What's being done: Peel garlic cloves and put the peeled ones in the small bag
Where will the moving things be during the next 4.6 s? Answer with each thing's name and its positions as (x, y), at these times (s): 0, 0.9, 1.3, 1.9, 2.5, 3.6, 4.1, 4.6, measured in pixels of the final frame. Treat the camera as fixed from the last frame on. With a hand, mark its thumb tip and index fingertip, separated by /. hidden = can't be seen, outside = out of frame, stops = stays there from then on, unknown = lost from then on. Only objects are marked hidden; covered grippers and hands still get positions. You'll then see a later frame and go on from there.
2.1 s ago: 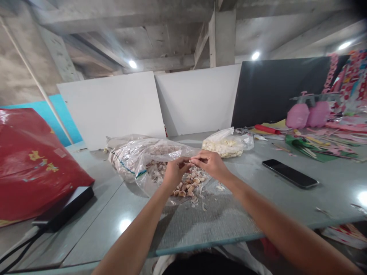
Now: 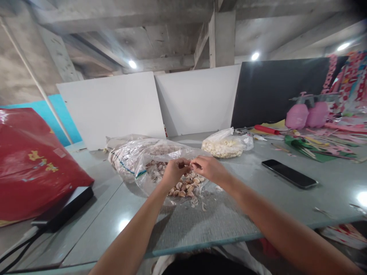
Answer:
pale garlic clove: (189, 164) (189, 160) (189, 158) (190, 159) (181, 155) (190, 161) stops
left hand: (193, 167)/(193, 166) (193, 163)/(192, 159) (190, 159)/(190, 155) (192, 161)/(194, 156) (182, 155)/(182, 153) (191, 164)/(187, 162) (189, 161)/(185, 157) (190, 161)/(188, 157)
right hand: (195, 166)/(190, 167) (194, 162)/(189, 158) (195, 161)/(191, 160) (194, 163)/(193, 164) (196, 160)/(198, 163) (196, 163)/(196, 168) (195, 159)/(193, 159) (194, 161)/(191, 158)

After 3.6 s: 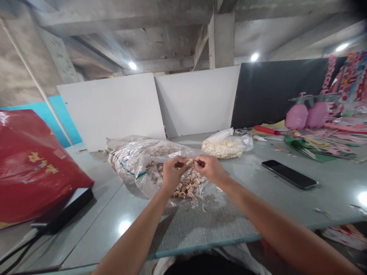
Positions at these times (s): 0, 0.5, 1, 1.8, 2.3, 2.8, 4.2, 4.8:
right hand: (196, 164)/(196, 169) (195, 160)/(193, 159) (194, 162)/(191, 158) (195, 159)/(193, 156) (196, 159)/(192, 158) (198, 161)/(195, 163) stops

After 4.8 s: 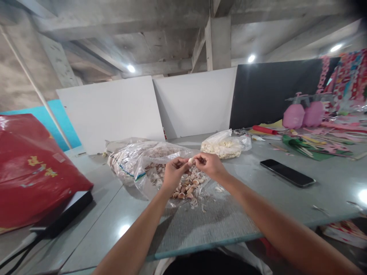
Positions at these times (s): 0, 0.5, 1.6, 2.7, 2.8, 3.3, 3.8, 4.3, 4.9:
left hand: (193, 164)/(190, 163) (193, 165)/(190, 163) (187, 175)/(190, 173) (191, 166)/(188, 160) (191, 166)/(188, 160) (189, 167)/(189, 159) (191, 167)/(190, 159) (189, 161)/(190, 159) (191, 163)/(192, 163)

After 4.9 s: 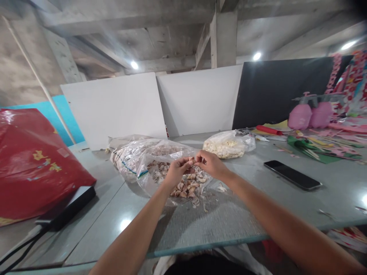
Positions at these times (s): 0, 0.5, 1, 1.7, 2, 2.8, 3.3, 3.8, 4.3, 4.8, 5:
pinkish garlic clove: (192, 161) (189, 159) (186, 157) (187, 156) (184, 153) (188, 157) (193, 159) (193, 161) (192, 159) (188, 157) (188, 157)
left hand: (193, 162)/(195, 161) (192, 159)/(192, 159) (188, 157)/(188, 156) (187, 157)/(187, 156) (184, 155)/(185, 153) (190, 158)/(191, 152) (191, 158)/(194, 156) (192, 159)/(193, 158) (194, 161)/(197, 159) (188, 157)/(193, 155) (189, 157)/(193, 156)
right hand: (195, 163)/(198, 163) (197, 161)/(197, 162) (195, 163)/(194, 163) (194, 170)/(192, 170) (193, 167)/(191, 167) (197, 158)/(195, 161) (199, 160)/(196, 161) (197, 160)/(197, 163) (197, 160)/(197, 162) (199, 159)/(200, 161) (200, 159)/(201, 161)

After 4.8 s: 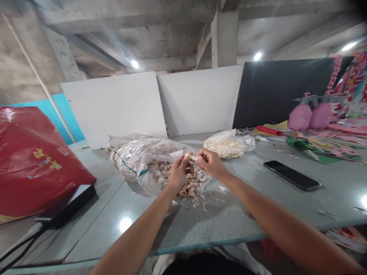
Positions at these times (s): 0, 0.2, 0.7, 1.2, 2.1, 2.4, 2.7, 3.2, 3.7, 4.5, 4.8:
left hand: (188, 156)/(193, 155) (189, 156)/(193, 155) (186, 156)/(190, 156) (191, 159)/(193, 157) (192, 160)/(196, 159) stops
right hand: (199, 159)/(200, 161) (200, 158)/(201, 161) (201, 155)/(200, 159) (196, 160)/(197, 165) (199, 160)/(199, 163) (202, 153)/(203, 157) (196, 159)/(192, 159) (197, 159)/(194, 159) (195, 160)/(195, 160) stops

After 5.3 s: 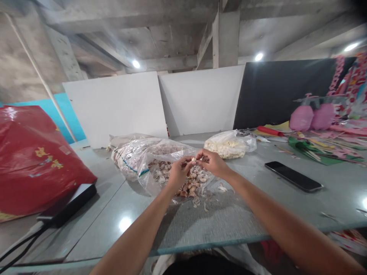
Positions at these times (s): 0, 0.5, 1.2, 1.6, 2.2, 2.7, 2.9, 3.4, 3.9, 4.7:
pinkish garlic clove: (194, 160) (194, 160) (190, 158) (191, 158) (191, 159) (192, 157) (192, 159) (193, 160) (193, 160) (188, 156)
left hand: (195, 162)/(195, 160) (195, 162)/(195, 160) (192, 159)/(193, 158) (192, 160)/(193, 156) (194, 162)/(194, 161) (193, 160)/(193, 156) (194, 161)/(194, 157) (195, 163)/(194, 159) (194, 163)/(195, 161) (190, 157)/(190, 153)
right hand: (196, 162)/(198, 160) (196, 161)/(198, 162) (199, 158)/(199, 161) (196, 160)/(194, 164) (196, 161)/(190, 157) (196, 159)/(193, 160) (197, 160)/(197, 164) (197, 161)/(191, 159) (198, 161)/(191, 161) (199, 158)/(199, 161)

